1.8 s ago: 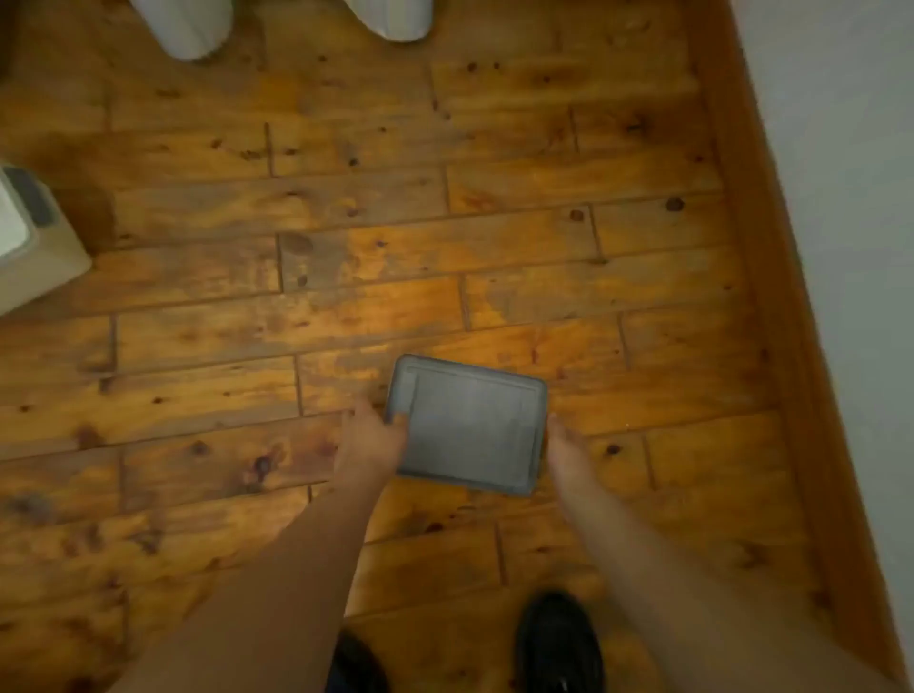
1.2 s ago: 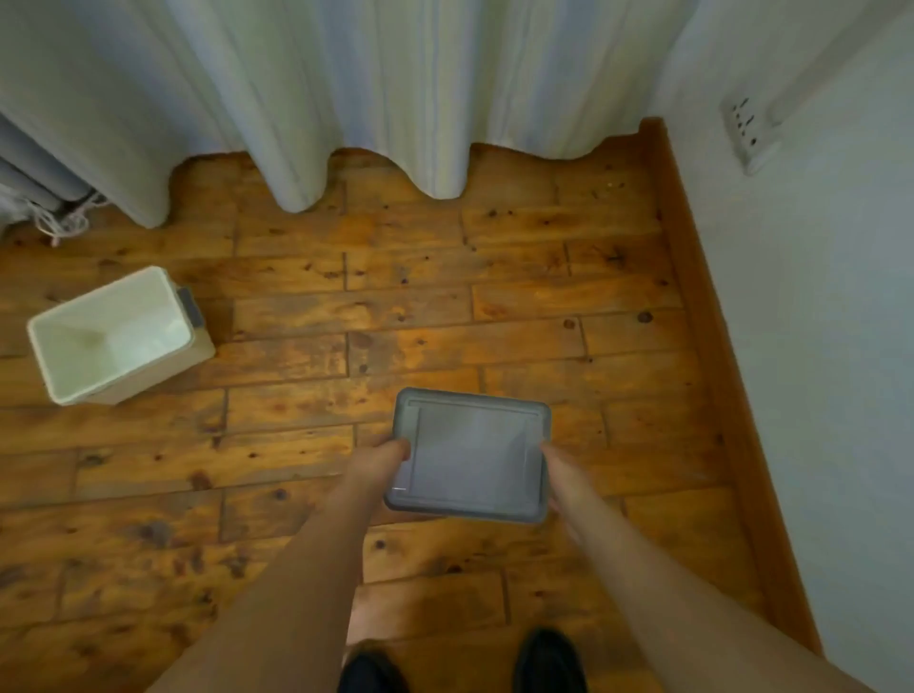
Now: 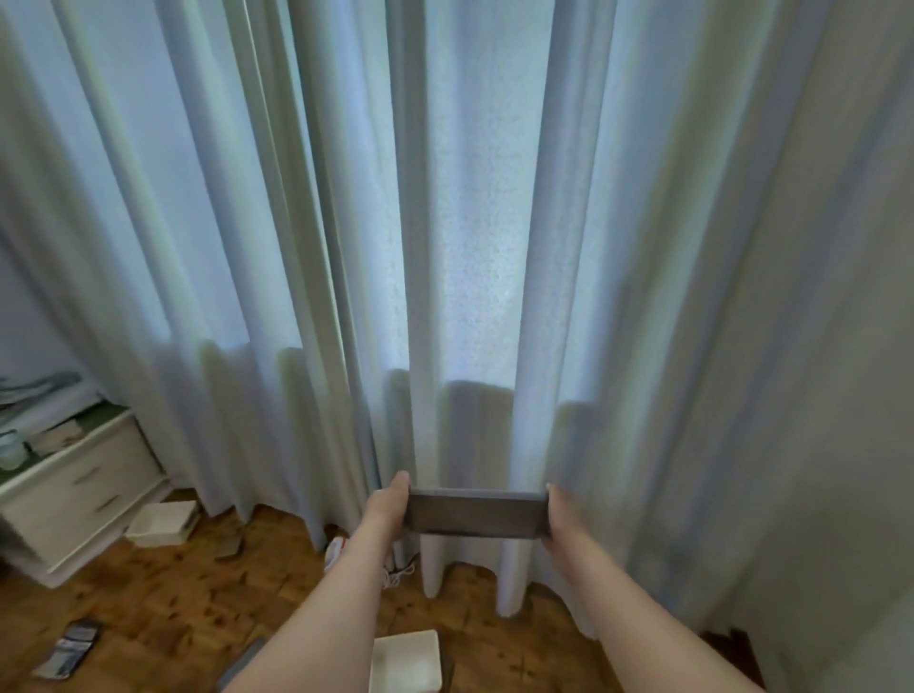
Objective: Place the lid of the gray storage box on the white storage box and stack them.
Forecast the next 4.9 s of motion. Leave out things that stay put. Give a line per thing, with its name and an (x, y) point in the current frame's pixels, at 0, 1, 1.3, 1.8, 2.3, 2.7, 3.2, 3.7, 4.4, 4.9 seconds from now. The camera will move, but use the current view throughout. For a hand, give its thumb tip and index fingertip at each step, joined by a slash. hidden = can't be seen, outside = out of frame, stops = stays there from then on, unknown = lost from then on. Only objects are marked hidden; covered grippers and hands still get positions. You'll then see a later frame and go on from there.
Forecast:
gray plastic lid: (477, 512) (396, 511) (386, 553) (394, 640) (404, 662) (407, 656) (408, 664) stops
left hand: (408, 478)/(406, 503) (352, 516)/(350, 516) (354, 547)/(354, 552) (368, 638)/(366, 642) (383, 665)/(372, 664) (386, 660)/(367, 651) (387, 663)/(368, 668) (374, 669)/(371, 674) (429, 680)/(428, 636) (426, 673)/(422, 636)
right hand: (543, 490)/(532, 503) (439, 500)/(436, 503) (417, 543)/(421, 547) (417, 636)/(421, 636) (423, 655)/(438, 642) (425, 658)/(443, 635) (431, 648)/(442, 648) (438, 644)/(442, 650) (431, 648)/(434, 650) (431, 656)/(433, 645)

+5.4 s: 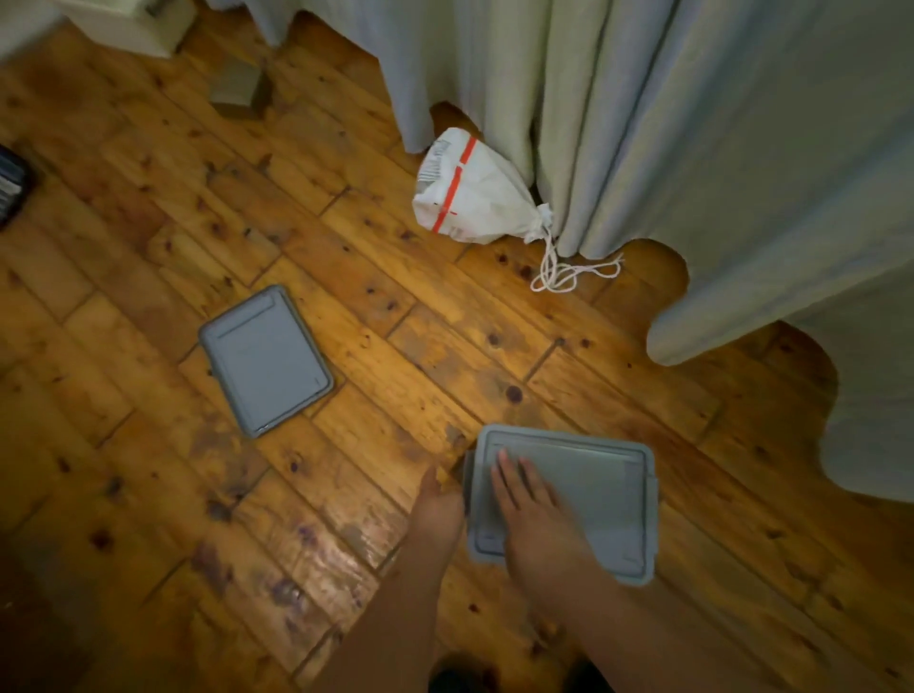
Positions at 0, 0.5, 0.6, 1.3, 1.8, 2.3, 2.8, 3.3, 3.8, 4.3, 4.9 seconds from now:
gray plastic lid: (563, 503) (563, 498) (564, 498) (567, 507) (539, 433) hidden hidden hidden hidden hidden outside
white storage box: hidden hidden hidden (571, 515) (549, 448) hidden hidden hidden hidden hidden outside
left hand: (457, 482)/(439, 462) (462, 481)/(486, 497) (466, 480)/(488, 498) (510, 472)/(493, 460) (405, 360)/(403, 368) unknown
right hand: (511, 532)/(497, 454) (519, 533)/(502, 457) (519, 534)/(500, 457) (625, 495)/(644, 487) (660, 402)/(662, 378) unknown

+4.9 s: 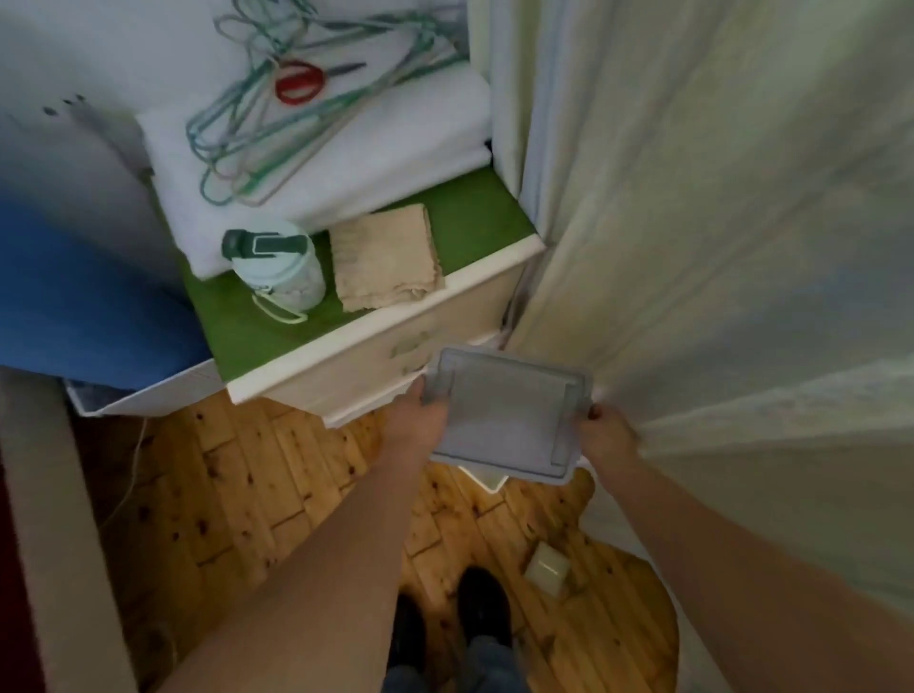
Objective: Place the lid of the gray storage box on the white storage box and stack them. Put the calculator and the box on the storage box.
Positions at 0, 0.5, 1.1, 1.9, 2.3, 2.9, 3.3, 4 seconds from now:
gray plastic lid: (507, 414) (534, 403) (516, 399) (507, 379) stops
white storage box: (507, 423) (534, 409) (515, 404) hidden hidden hidden hidden hidden
white storage box: (486, 477) (486, 477) (486, 477) (468, 459) (463, 460) (496, 435) (518, 400) (497, 385)
left hand: (445, 386)/(423, 370) (497, 383)/(488, 362) (493, 376)/(479, 367) (463, 411)/(454, 388) (451, 432)/(433, 409) (478, 403)/(462, 378) (495, 376)/(485, 351) (492, 376)/(466, 376)
right hand: (580, 417)/(580, 433) (571, 427)/(567, 438) (536, 426)/(538, 432) (522, 435)/(525, 438) (486, 465)/(496, 472) (527, 448)/(539, 450) (543, 429)/(554, 423) (514, 418)/(517, 424)

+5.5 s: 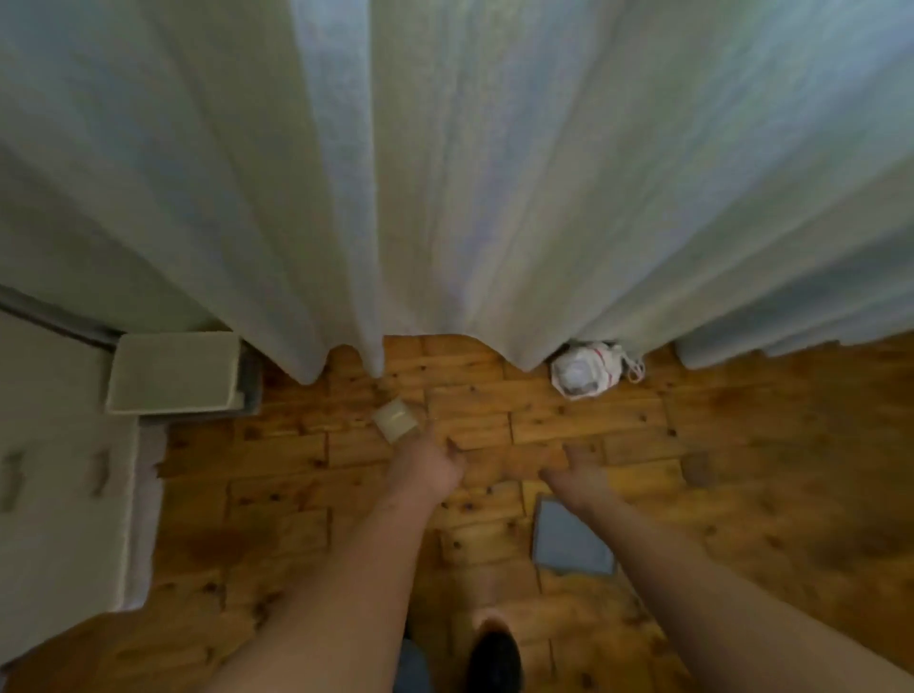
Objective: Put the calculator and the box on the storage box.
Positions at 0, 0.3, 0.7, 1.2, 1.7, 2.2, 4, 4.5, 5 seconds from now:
gray plastic lid: (571, 539) (571, 539) (571, 539) (574, 533) (576, 527) (531, 473) (189, 366) (197, 376) (196, 379)
left hand: (459, 450)/(440, 421) (546, 543)/(522, 509) (564, 555)/(547, 538) (548, 521)/(544, 525) (545, 508)/(550, 518) (456, 412)/(467, 442) (130, 374)/(106, 360) (127, 383)/(119, 375) (176, 367)/(172, 345)
right hand: (539, 459)/(566, 438) (630, 565)/(643, 546) (622, 580)/(630, 567) (607, 541)/(611, 546) (615, 545)/(618, 537) (635, 462)/(591, 483) (227, 352)/(243, 356) (234, 359)/(245, 355) (235, 366)/(246, 363)

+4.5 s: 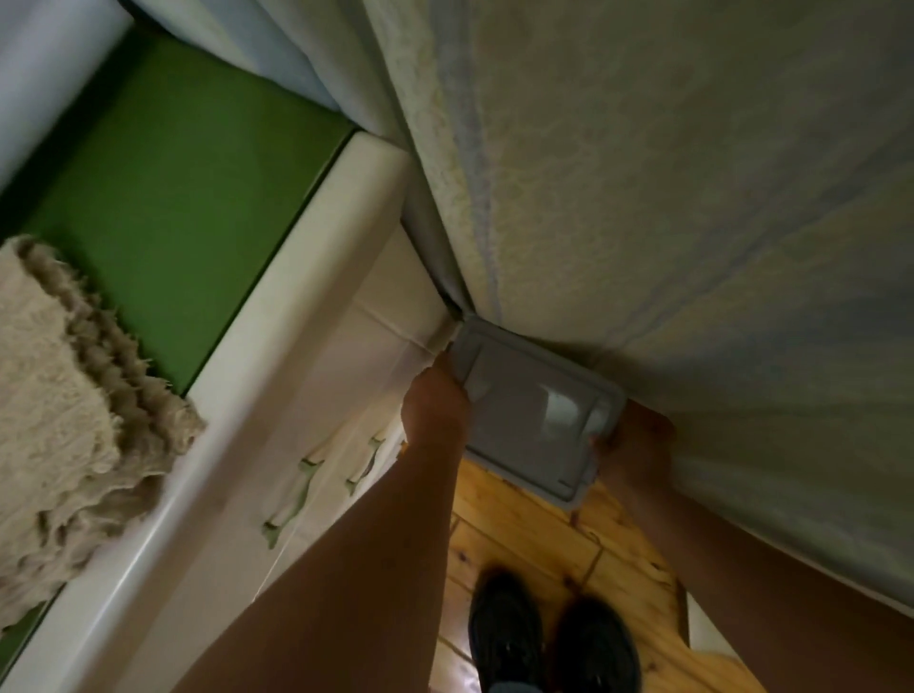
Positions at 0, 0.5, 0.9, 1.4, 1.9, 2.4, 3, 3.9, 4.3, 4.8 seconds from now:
left hand: (454, 379)/(447, 353) (530, 408)/(536, 364) (559, 475)/(578, 404) (450, 394)/(440, 359) (454, 391)/(447, 382) (459, 404)/(434, 353) outside/(344, 571) outside outside outside
right hand: (599, 432)/(607, 426) (585, 433)/(592, 426) (589, 431)/(587, 433) (498, 449)/(485, 379) (489, 452)/(461, 382) (490, 440)/(460, 377) (463, 673)/(474, 538) outside outside outside

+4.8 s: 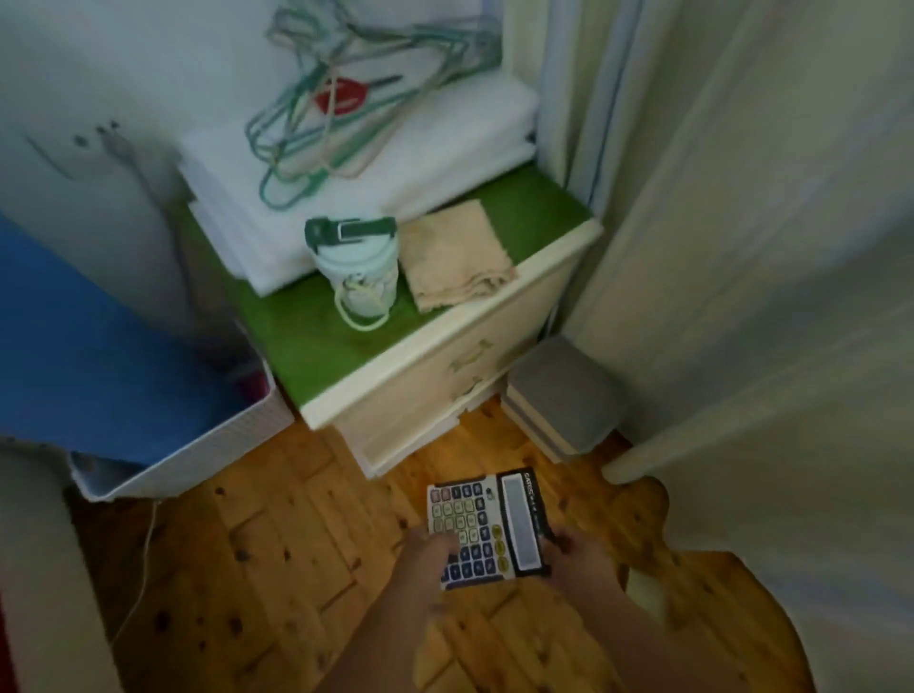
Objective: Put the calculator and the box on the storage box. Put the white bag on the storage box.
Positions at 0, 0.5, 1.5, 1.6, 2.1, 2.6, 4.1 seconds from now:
desk calculator: (488, 529) (570, 402) (568, 380) stops
small beige box: (644, 593) (644, 593) (644, 593) (644, 593) (644, 593) (641, 577) (636, 411)
left hand: (457, 546)/(454, 525) (547, 388)/(534, 384) (606, 410)/(600, 367) (622, 438)/(621, 394) (630, 579)/(641, 536) (627, 582)/(678, 564) (623, 422)/(629, 404)
right hand: (538, 540)/(532, 546) (587, 435)/(591, 442) (614, 408)/(612, 409) (629, 433)/(638, 425) (655, 620)/(696, 627) (619, 578)/(671, 574) (616, 419)/(642, 379)

